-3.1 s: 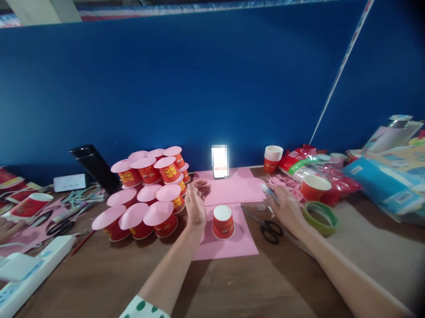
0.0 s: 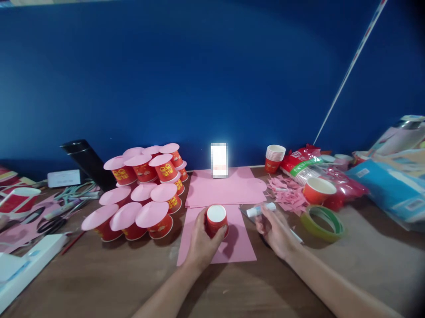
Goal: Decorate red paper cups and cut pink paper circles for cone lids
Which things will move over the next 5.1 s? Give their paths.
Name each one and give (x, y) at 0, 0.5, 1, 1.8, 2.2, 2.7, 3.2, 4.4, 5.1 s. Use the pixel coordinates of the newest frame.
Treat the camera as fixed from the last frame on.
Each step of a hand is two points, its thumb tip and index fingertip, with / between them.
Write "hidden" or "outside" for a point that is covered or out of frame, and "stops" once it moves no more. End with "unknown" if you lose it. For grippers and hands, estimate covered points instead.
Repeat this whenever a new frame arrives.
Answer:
white and blue glue tube: (261, 210) (245, 207) (247, 212) (245, 216) (245, 217) (245, 218) (245, 220) stops
right hand: (260, 206)/(257, 212) (243, 206)/(242, 206) (243, 213)/(242, 212) (241, 218)/(240, 213) (240, 219)/(239, 215) (239, 220)/(238, 217) (239, 222)/(239, 220) (240, 220)/(240, 220) (242, 220)/(243, 219)

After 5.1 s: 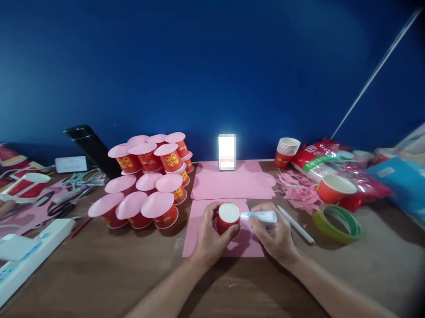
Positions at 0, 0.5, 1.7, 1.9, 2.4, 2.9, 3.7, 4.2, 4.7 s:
white and blue glue tube: (260, 216) (258, 215) (254, 223) (253, 226) (255, 227) (254, 224) (253, 228) (252, 231) (251, 234)
right hand: (252, 217)/(254, 215) (251, 215)/(252, 214) (250, 223)/(247, 218) (250, 227)/(248, 221) (251, 226)/(248, 221) (251, 224)/(248, 219) (250, 229)/(245, 223) (250, 235)/(243, 226) (249, 237)/(242, 227)

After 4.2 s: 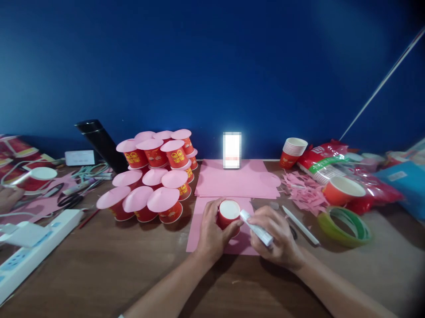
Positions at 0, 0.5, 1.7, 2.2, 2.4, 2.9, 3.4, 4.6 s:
white and blue glue tube: (257, 229) (257, 231) (256, 236) (257, 233) (258, 231) (258, 220) (272, 192) hidden
right hand: (255, 233)/(248, 223) (254, 235)/(248, 225) (255, 238)/(246, 230) (255, 236)/(248, 226) (256, 235)/(249, 225) (254, 223)/(250, 218) (266, 193)/(271, 189) (274, 180)/(276, 175)

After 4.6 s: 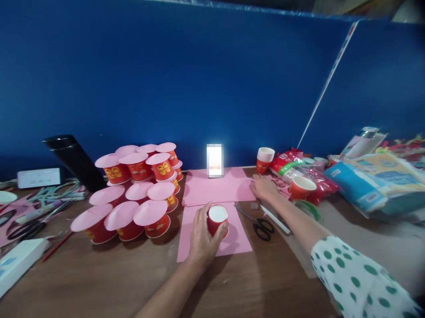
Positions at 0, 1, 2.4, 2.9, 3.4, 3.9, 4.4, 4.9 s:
pink paper cone lid: hidden (229, 187) (225, 211) (220, 207) (221, 208) (221, 210) (220, 213) (220, 215)
left hand: (222, 222)/(211, 204) (198, 202)/(202, 195) (213, 200)/(205, 194) (213, 197)/(206, 197) (218, 200)/(209, 200) (216, 201)/(207, 202) (220, 206)/(206, 204) (222, 210)/(207, 207)
right hand: (252, 184)/(254, 180) (232, 191)/(227, 174) (235, 198)/(232, 192) (225, 194)/(225, 189) (227, 196)/(224, 193) (224, 198)/(224, 190) (223, 201)/(224, 193) (223, 203)/(224, 195)

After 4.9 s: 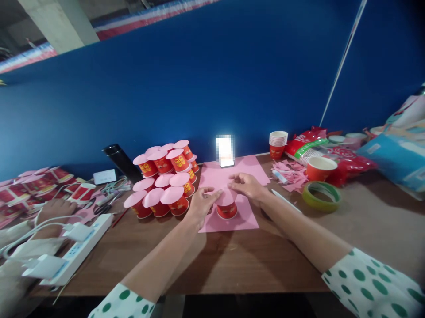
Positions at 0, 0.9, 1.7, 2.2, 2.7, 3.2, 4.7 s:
left hand: (224, 189)/(215, 189) (225, 191)/(216, 192) (222, 194)/(215, 191) (227, 197)/(217, 191) stops
right hand: (227, 185)/(229, 178) (227, 186)/(229, 179) (228, 192)/(230, 184) (227, 195)/(230, 183) (230, 189)/(230, 184) (228, 193)/(230, 184) (229, 193)/(230, 184)

